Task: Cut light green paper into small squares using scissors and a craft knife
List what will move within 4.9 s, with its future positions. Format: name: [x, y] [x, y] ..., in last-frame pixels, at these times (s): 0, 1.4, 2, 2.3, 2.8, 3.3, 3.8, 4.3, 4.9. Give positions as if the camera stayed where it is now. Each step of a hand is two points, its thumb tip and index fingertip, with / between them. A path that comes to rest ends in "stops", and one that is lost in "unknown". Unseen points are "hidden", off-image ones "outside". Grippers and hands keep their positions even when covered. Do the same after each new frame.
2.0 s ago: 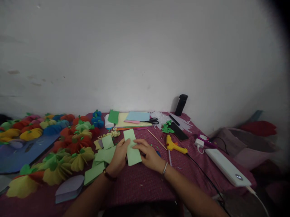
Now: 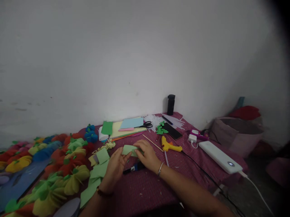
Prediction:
light green paper strip: [130, 150] [141, 163] [140, 163] [139, 163] stops
left hand: [124, 148]/[124, 148] [131, 152]/[132, 156] [131, 152]/[133, 153] [132, 153]/[134, 152] [132, 153]/[133, 155] [132, 152]/[132, 154] [135, 154]/[136, 153] [134, 156]/[137, 154] [131, 156]/[136, 154]
right hand: [136, 150]/[133, 147] [134, 159]/[133, 157] [134, 153]/[134, 155] [134, 153]/[136, 156] [132, 154]/[134, 157] [132, 158]/[133, 161] [134, 153]/[137, 156] [134, 153]/[137, 156] [134, 153]/[136, 153]

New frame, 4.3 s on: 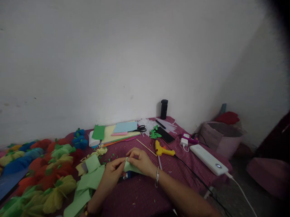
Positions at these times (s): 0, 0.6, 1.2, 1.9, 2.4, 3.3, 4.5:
light green paper strip: [131, 167] [132, 169] [126, 162] [123, 164] [123, 161] [128, 149] [128, 153]
left hand: [128, 162]/[131, 160] [125, 162]/[130, 161] [122, 159]/[121, 166] [125, 165]/[118, 170] [125, 165]/[122, 174] [127, 158]/[127, 167] [121, 161]/[122, 149]
right hand: [127, 159]/[131, 163] [127, 159]/[129, 159] [123, 156]/[124, 158] [123, 160]/[124, 162] [123, 158]/[125, 160] [123, 154]/[115, 160] [129, 149]/[128, 148]

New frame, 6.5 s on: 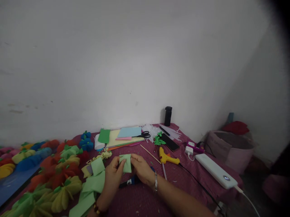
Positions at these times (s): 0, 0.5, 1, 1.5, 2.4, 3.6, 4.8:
right hand: [128, 158]/[125, 162] [128, 159]/[126, 164] [128, 157]/[127, 164] [128, 158]/[127, 164] [130, 158]/[132, 166] [129, 174]/[131, 175] [127, 161]/[127, 160]

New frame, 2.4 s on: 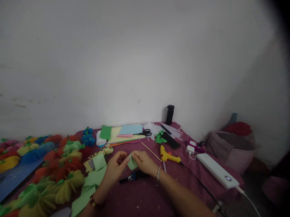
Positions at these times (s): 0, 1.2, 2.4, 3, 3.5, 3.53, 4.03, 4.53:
light green paper strip: [132, 162] [128, 164] [129, 155] [128, 162] [126, 159] [126, 160] [129, 157] [130, 158]
left hand: [128, 158]/[127, 157] [125, 159]/[122, 163] [125, 155]/[124, 158] [128, 159]/[124, 163] [123, 155]/[120, 161] [124, 156]/[121, 161] [129, 160]/[125, 164] [130, 161]/[127, 165]
right hand: [132, 155]/[134, 163] [131, 171]/[132, 172] [129, 158]/[129, 157] [128, 162]/[132, 161] [131, 154]/[132, 157] [131, 154]/[132, 157] [134, 152]/[137, 154] [133, 153]/[136, 156]

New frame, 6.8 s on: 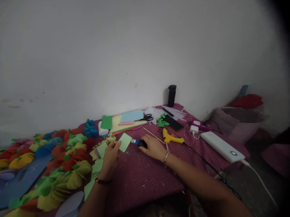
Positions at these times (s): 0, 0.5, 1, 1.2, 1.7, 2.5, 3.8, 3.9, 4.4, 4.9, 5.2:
light green paper strip: [125, 142] [124, 143] [127, 147] [125, 147] [128, 148] [129, 147] [135, 143] [136, 142] [122, 142] [105, 164] [105, 164]
blue and black craft knife: [140, 143] [142, 141] [140, 144] [140, 145] [140, 146] [144, 140] [153, 145] stops
left hand: [122, 142]/[120, 146] [126, 145]/[124, 143] [129, 145]/[130, 147] [128, 145]/[128, 147] [129, 147]/[129, 150] [130, 148]/[130, 150] [130, 145]/[130, 152] [130, 146]/[128, 153] [114, 138]/[114, 141] [97, 154]/[97, 154] [103, 149]/[111, 147]
right hand: [141, 148]/[142, 143] [143, 145]/[142, 140] [141, 149]/[141, 143] [142, 149]/[141, 144] [142, 150]/[141, 145] [146, 143]/[147, 139] [134, 145]/[135, 145] [134, 146]/[136, 146] [133, 148]/[134, 151] [133, 154]/[134, 155] [134, 154]/[134, 156]

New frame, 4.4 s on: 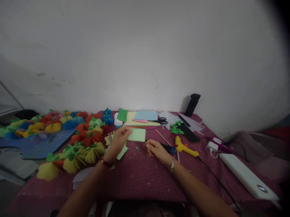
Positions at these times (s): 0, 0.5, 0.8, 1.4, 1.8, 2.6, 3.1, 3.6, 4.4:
light green paper strip: [136, 135] [117, 150] [117, 150] [117, 150] [117, 150] [120, 150] [138, 150] [142, 149] [141, 148]
left hand: [132, 129]/[131, 132] [113, 139]/[113, 139] [117, 136]/[124, 136] [110, 140]/[118, 139] [109, 131]/[112, 133] [114, 152]/[116, 151] [131, 148]/[133, 149] [137, 148]/[136, 150] [137, 146]/[139, 142]
right hand: [146, 144]/[146, 146] [144, 149]/[144, 150] [144, 150]/[144, 151] [144, 150]/[144, 152] [143, 151]/[143, 152] [144, 151]/[143, 153] [143, 156]/[140, 146] [150, 148]/[146, 145] [149, 151]/[144, 149]

